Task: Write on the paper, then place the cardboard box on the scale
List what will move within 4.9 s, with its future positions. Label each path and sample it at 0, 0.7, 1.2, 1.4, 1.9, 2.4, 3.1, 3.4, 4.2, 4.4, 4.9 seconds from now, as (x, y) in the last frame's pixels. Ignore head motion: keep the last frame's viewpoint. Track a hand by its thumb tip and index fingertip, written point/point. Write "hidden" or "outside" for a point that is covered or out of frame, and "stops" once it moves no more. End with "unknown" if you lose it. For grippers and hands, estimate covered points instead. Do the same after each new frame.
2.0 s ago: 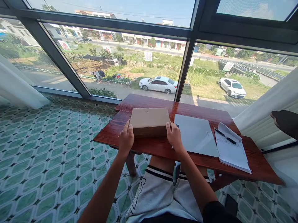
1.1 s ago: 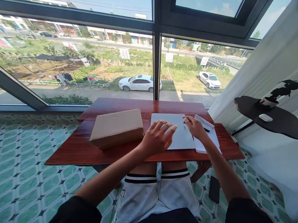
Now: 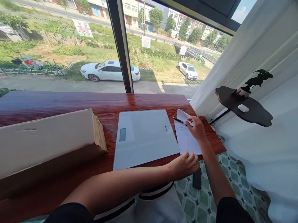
black pen: (183, 123) (183, 123) (192, 118) (192, 119) (199, 129) (198, 127) stops
right hand: (186, 121)/(188, 121) (188, 125)/(186, 124) (192, 120)/(189, 115) (192, 121)/(192, 118) (190, 122)/(188, 127) (186, 125)/(189, 131) stops

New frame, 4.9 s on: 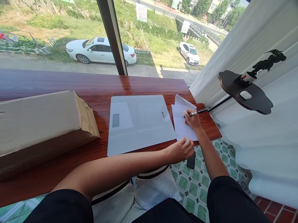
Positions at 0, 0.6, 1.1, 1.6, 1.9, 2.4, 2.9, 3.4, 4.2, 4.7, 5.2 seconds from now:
brown cardboard box: (43, 130) (43, 130) (43, 130) (43, 130) (43, 130) (43, 130) (43, 130) (43, 130) (43, 130) (43, 130) (33, 133)
black pen: (197, 113) (189, 108) (184, 104) (180, 107) (179, 109) (179, 109) stops
left hand: (189, 152)/(191, 147) (189, 152)/(191, 147) (188, 151)/(190, 148) (186, 154)/(193, 148) (184, 159)/(193, 155) (132, 152)/(139, 147) (109, 153)/(106, 158) (109, 154)/(106, 160) outside outside outside
right hand: (184, 112)/(186, 118) (193, 108)/(194, 104) (195, 105)/(193, 104) (189, 107)/(186, 107) (187, 108)/(186, 109) (188, 108)/(187, 109) (189, 109)/(189, 111) (189, 109)/(190, 111) (127, 123)/(132, 111) (75, 126)/(94, 105) (71, 126)/(88, 107)

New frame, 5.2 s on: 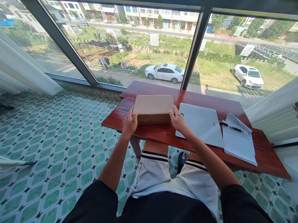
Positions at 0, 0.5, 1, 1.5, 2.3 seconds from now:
brown cardboard box: (154, 109) (154, 108) (155, 105) (168, 104) (204, 109)
left hand: (135, 111)/(135, 106) (135, 111)/(135, 106) (133, 108)/(132, 101) (146, 106)/(144, 98) (183, 108)/(180, 100)
right hand: (170, 110)/(173, 104) (170, 111)/(173, 105) (174, 110)/(176, 102) (189, 111)/(189, 102) (225, 118)/(224, 109)

